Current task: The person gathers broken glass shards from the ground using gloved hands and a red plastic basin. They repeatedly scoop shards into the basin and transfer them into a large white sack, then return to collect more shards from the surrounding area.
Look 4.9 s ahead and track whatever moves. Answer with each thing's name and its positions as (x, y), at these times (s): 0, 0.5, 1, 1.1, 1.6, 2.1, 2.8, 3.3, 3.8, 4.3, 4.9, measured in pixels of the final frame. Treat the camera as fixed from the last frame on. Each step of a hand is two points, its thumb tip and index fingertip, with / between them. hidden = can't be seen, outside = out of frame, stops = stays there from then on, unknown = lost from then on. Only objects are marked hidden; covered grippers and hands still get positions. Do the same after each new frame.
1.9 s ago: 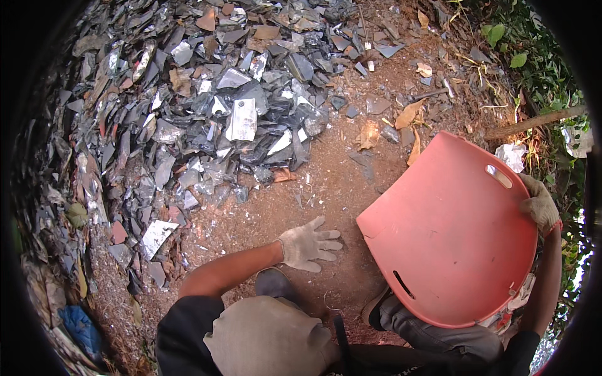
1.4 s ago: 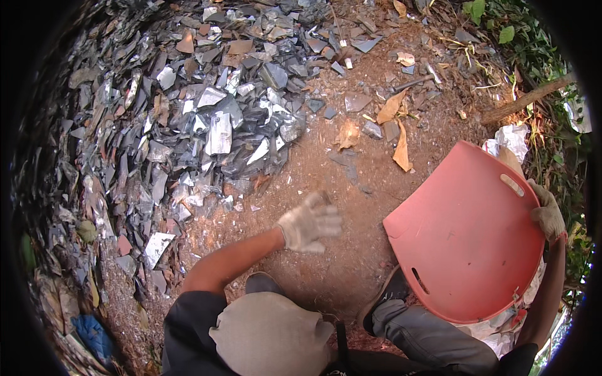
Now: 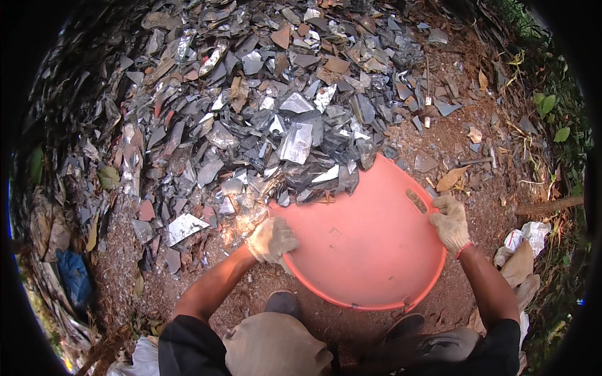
red plastic scoop basin: (362, 240) (359, 236) (347, 243) stops
metal hand rake with white handle: (428, 89) (428, 89) (424, 89) (419, 92) (391, 54) (351, 71) (351, 128) (392, 211) (312, 76) (304, 113) (368, 210)
batch of broken glass shards: (306, 146) (306, 146) (306, 146) (306, 146) (306, 146) (306, 146) (314, 159) (342, 200) (325, 215) (325, 215) (345, 227)
left hand: (287, 260)/(292, 248) (279, 253)/(287, 232) (222, 271)/(197, 248) (221, 294)/(197, 275) (245, 226)/(208, 185) (299, 190)/(268, 139) (318, 151)/(284, 123) (342, 261)/(344, 211) (287, 139)/(257, 101) (290, 139)/(256, 98) (325, 222)/(329, 187)
right hand: (433, 219)/(432, 206) (434, 187)/(436, 183) (430, 103)/(434, 106) (418, 105)/(422, 109) (393, 75)/(393, 75) (359, 95)/(364, 89) (364, 161)/(372, 156) (401, 255)/(411, 247) (326, 105)/(333, 102) (318, 148)/(326, 141) (381, 258)/(387, 252)

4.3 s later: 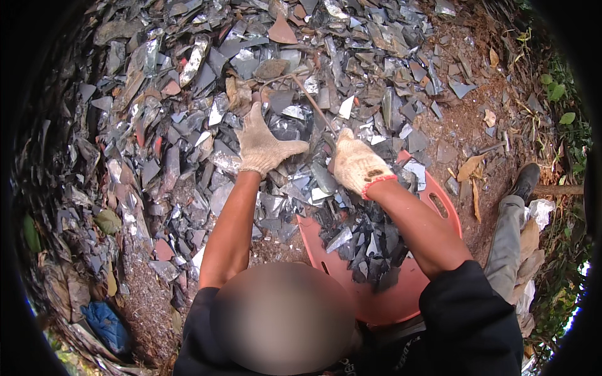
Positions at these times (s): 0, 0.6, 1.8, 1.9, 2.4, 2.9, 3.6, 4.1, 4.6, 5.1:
red plastic scoop basin: (381, 252) (381, 252) (391, 268) (392, 265) (384, 240) stops
metal hand rake with white handle: (322, 115) (403, 220) (457, 182) (459, 179) (450, 97) (410, 91) (397, 115) (421, 199) (442, 290) (486, 139)
batch of broken glass shards: (367, 235) (385, 244) (380, 246) (384, 244) (375, 209) (375, 209) (375, 209) (374, 210) (371, 217) (374, 222)
left hand: (309, 146)/(258, 100) (361, 235)/(364, 204) (324, 228)/(319, 228) (325, 227)/(313, 231) (320, 148)/(285, 139) (350, 126)/(328, 83) (349, 119)/(327, 81) (360, 190)/(359, 143) (361, 278)/(389, 258) (352, 190)/(344, 151)
right hand: (343, 153)/(347, 142) (415, 262)/(420, 254) (452, 212)/(459, 212) (448, 209)/(457, 206) (439, 122)/(448, 128) (408, 125)/(416, 120) (401, 148)/(403, 141) (425, 255)/(432, 245) (432, 334)/(443, 326) (491, 180)/(503, 173)

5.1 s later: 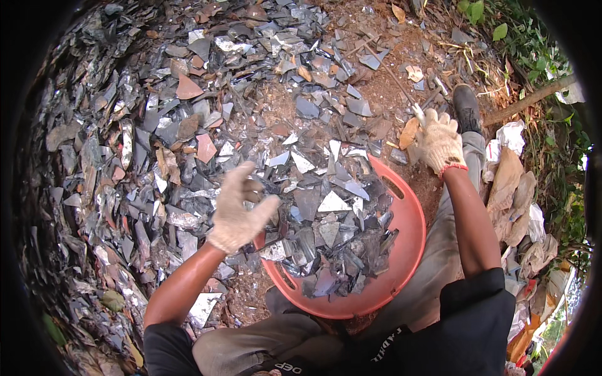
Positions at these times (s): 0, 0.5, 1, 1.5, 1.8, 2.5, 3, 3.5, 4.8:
red plastic scoop basin: (340, 244) (331, 244) (338, 243) (322, 210) (323, 206) outside outside outside outside
metal hand rake with white handle: (406, 95) (372, 89) (372, 89) (372, 89) (372, 89) hidden hidden hidden hidden
batch of broken glass shards: (327, 226) (327, 226) (322, 228) (314, 197) (318, 200) outside outside outside outside
left hand: (276, 209)/(259, 178) (284, 270)/(286, 263) (271, 260)/(274, 271) (275, 257)/(273, 266) (279, 252)/(274, 263) outside unknown
right hand: (422, 132)/(433, 119) (547, 212)/(552, 213) (377, 173)/(384, 188) (387, 171)/(385, 193) (385, 162)/(383, 185) (340, 318)/(386, 296) unknown

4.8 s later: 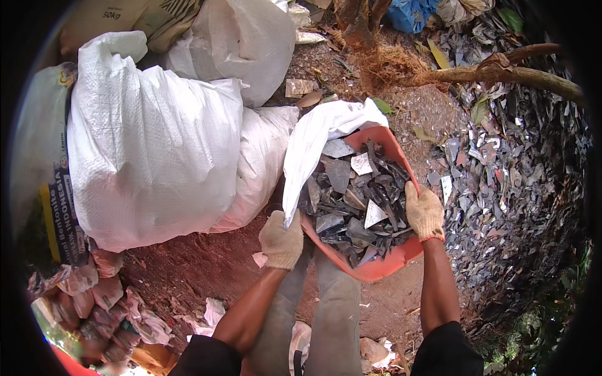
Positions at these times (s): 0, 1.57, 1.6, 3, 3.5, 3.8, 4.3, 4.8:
red plastic scoop basin: (359, 205) (375, 210) (376, 209) (385, 205) (390, 209) (395, 198) (397, 194) (403, 193)
open white woven sack: (325, 146) (336, 154) (338, 152) (317, 143) (310, 145) (317, 151) (326, 151) (323, 149)
batch of broken glass shards: (356, 199) (369, 215) (368, 213) (362, 189) (363, 182) (363, 179) (369, 180) (374, 180)
left hand: (295, 211)/(287, 220) (348, 194)/(338, 175) (333, 197)/(323, 180) (278, 198)/(275, 207) (303, 200)/(291, 215) (304, 214)/(293, 214) (309, 220)/(303, 214) (307, 215)/(303, 213)
right hand: (410, 184)/(414, 191) (412, 239)/(415, 232) (414, 239)/(416, 232) (456, 263)/(455, 265) (469, 266)/(470, 267) (475, 246)/(474, 243) (483, 232)/(480, 228) (485, 225)/(480, 215)

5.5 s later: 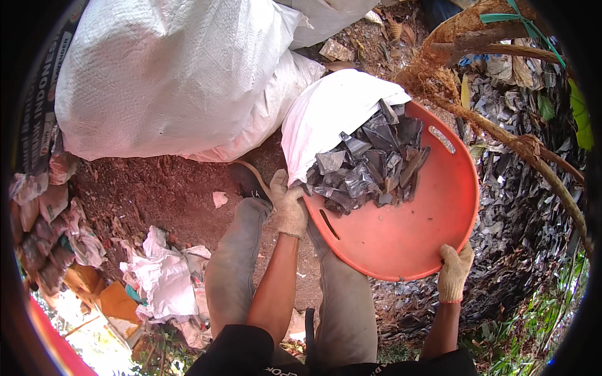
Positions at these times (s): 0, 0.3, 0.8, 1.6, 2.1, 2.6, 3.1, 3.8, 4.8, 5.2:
red plastic scoop basin: (390, 190) (386, 195) (370, 211) (360, 213) (379, 206) (384, 190) (404, 204) (445, 261) (464, 223) (464, 223)
open white woven sack: (337, 117) (332, 117) (337, 111) (338, 108) (325, 118) (336, 120) (336, 123) (344, 131) (377, 169) (372, 144)
batch of broken glass shards: (369, 162) (369, 159) (362, 163) (368, 170) (372, 168) (359, 162) (359, 155) (351, 144) (382, 173) (361, 123)
left hand: (301, 183)/(285, 171) (303, 189)/(296, 196) (294, 167)/(300, 146) (372, 99)/(373, 98) (389, 99)/(380, 94) (304, 180)/(296, 187) (313, 186)/(305, 198) (323, 193)/(317, 181) (360, 229)/(351, 223) (340, 203)/(335, 195)
right hand: (446, 248)/(447, 239) (441, 263)/(440, 258) (427, 284)/(427, 281) (408, 291)/(408, 284) (441, 282)/(437, 272) (432, 243)/(442, 246) (465, 313)/(470, 297) (475, 317)/(477, 314) (438, 185)/(438, 181) (442, 152)/(443, 142)

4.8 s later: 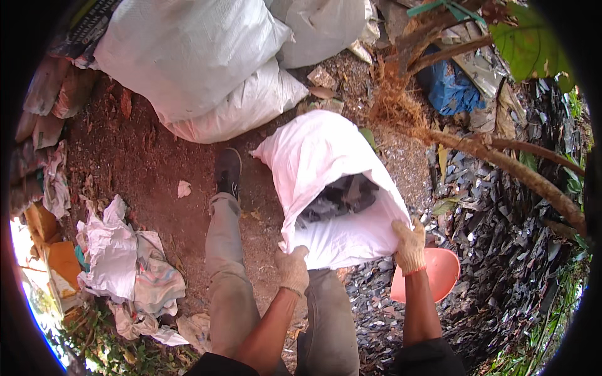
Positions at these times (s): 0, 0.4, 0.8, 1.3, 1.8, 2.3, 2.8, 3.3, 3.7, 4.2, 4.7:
red plastic scoop basin: (428, 274) (428, 274) (428, 274) (428, 274) (428, 274) (428, 274) (428, 274) (428, 274) (423, 280) (423, 295) (327, 291)
open white woven sack: (334, 193) (329, 160) (338, 156) (333, 155) (318, 140) (332, 145) stops
batch of broken glass shards: (339, 197) (322, 137) (324, 137) (326, 137) (308, 133) (323, 133) (323, 133) hidden hidden hidden hidden
left hand: (301, 244)/(294, 236) (279, 198)/(276, 190) (286, 202)/(284, 190) (283, 125)/(258, 122) (256, 113)/(246, 111) (288, 102)/(302, 69) (313, 96)/(322, 72) (328, 278)/(355, 269) (359, 289)/(372, 281) (409, 302)/(429, 307) (345, 274)/(342, 269)
right hand: (392, 214)/(394, 211) (394, 169)/(399, 163) (408, 145)/(410, 138) (391, 118)/(406, 107) (352, 102)/(361, 91) (325, 153)/(344, 154) (411, 194)/(421, 198) (365, 298)/(368, 301) (391, 288)/(392, 285) (400, 301)/(404, 293) (339, 308)/(342, 312)

